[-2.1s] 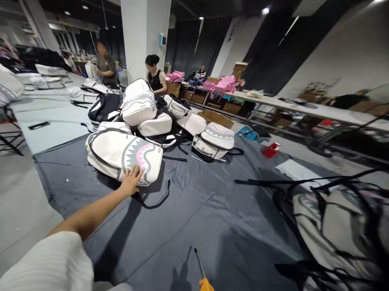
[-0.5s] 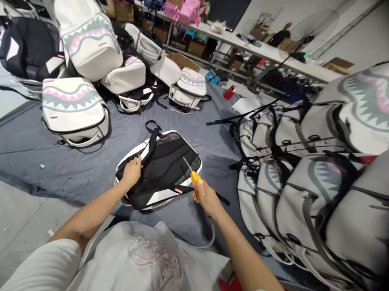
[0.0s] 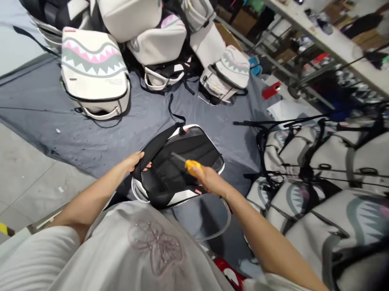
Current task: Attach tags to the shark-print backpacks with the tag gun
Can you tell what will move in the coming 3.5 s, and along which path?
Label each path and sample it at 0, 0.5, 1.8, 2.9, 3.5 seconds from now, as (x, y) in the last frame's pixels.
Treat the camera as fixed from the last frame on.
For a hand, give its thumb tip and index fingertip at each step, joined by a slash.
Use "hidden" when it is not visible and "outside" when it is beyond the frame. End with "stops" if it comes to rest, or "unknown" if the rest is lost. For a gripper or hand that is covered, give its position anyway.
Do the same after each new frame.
orange tool gun with thin metal nozzle: (192, 167) (224, 188) (185, 235) (170, 212) (169, 220)
left hand: (147, 151)/(148, 154) (179, 209)/(192, 191) (152, 149)/(151, 150) (158, 151)/(165, 158) (155, 146)/(164, 156)
right hand: (189, 164)/(187, 171) (222, 184)/(226, 196) (186, 236)/(183, 243) (166, 215)/(168, 215) (167, 221)/(166, 221)

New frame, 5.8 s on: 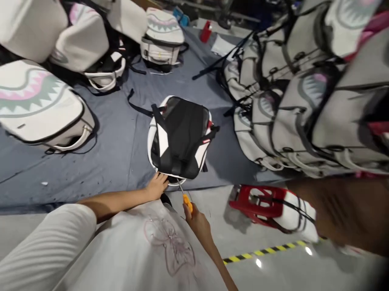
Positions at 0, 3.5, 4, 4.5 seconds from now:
orange tool gun with thin metal nozzle: (187, 202) (204, 197) (218, 205) (193, 185)
white shark-print backpack with black back: (181, 139) (197, 156) (187, 158) (188, 158)
left hand: (166, 187)/(170, 183) (204, 143)/(199, 140) (184, 137)/(180, 141) (182, 133)/(176, 133)
right hand: (185, 203)/(187, 205) (207, 197)/(204, 196) (218, 194)/(224, 201) (201, 175)/(194, 186)

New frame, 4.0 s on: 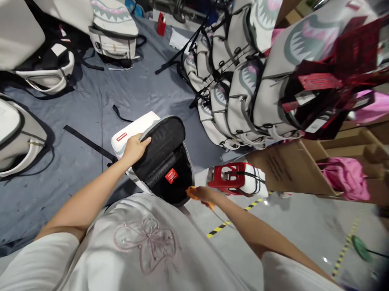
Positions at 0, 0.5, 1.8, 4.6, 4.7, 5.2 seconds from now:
orange tool gun with thin metal nozzle: (193, 193) (170, 180) (184, 174) hidden (157, 185) (177, 157)
white shark-print backpack with black back: (156, 158) (159, 157) (156, 151) (151, 173) (149, 172) (156, 151)
left hand: (150, 138)/(147, 141) (148, 134)/(143, 134) (150, 133)/(146, 135) (141, 196)/(115, 202) (127, 181)/(111, 184) (122, 140)/(123, 146)
right hand: (192, 183)/(198, 188) (176, 169)/(171, 181) (181, 177)/(187, 180) unknown

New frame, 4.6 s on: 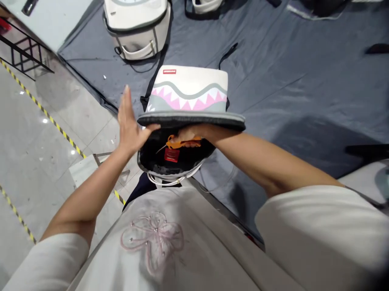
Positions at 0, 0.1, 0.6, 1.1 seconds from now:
orange tool gun with thin metal nozzle: hidden (178, 147) (227, 152) (195, 144)
white shark-print backpack with black back: (184, 121) (185, 123) (216, 115) hidden
left hand: (157, 126)/(140, 105) (162, 102)/(152, 95) (199, 63)/(193, 75) unknown

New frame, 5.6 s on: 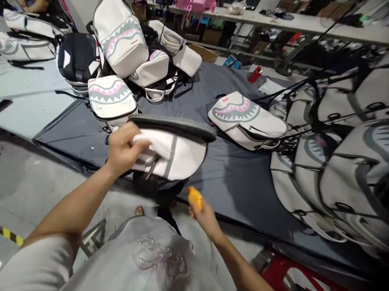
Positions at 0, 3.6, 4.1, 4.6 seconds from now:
orange tool gun with thin metal nozzle: (195, 199) (158, 178) (164, 211) (211, 189)
white shark-print backpack with black back: (167, 155) (156, 135) stops
right hand: (190, 204)/(192, 202) (155, 180)/(157, 177) (159, 213)/(161, 208) (206, 191)/(206, 184)

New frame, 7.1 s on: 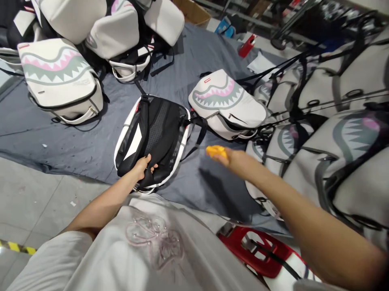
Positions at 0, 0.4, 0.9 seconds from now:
orange tool gun with thin metal nozzle: (216, 152) (205, 167) (180, 197)
left hand: (151, 154)/(156, 158) (172, 171)/(173, 157) (156, 154)/(161, 160)
right hand: (209, 162)/(216, 161) (209, 166)/(219, 165) (176, 202)/(181, 202)

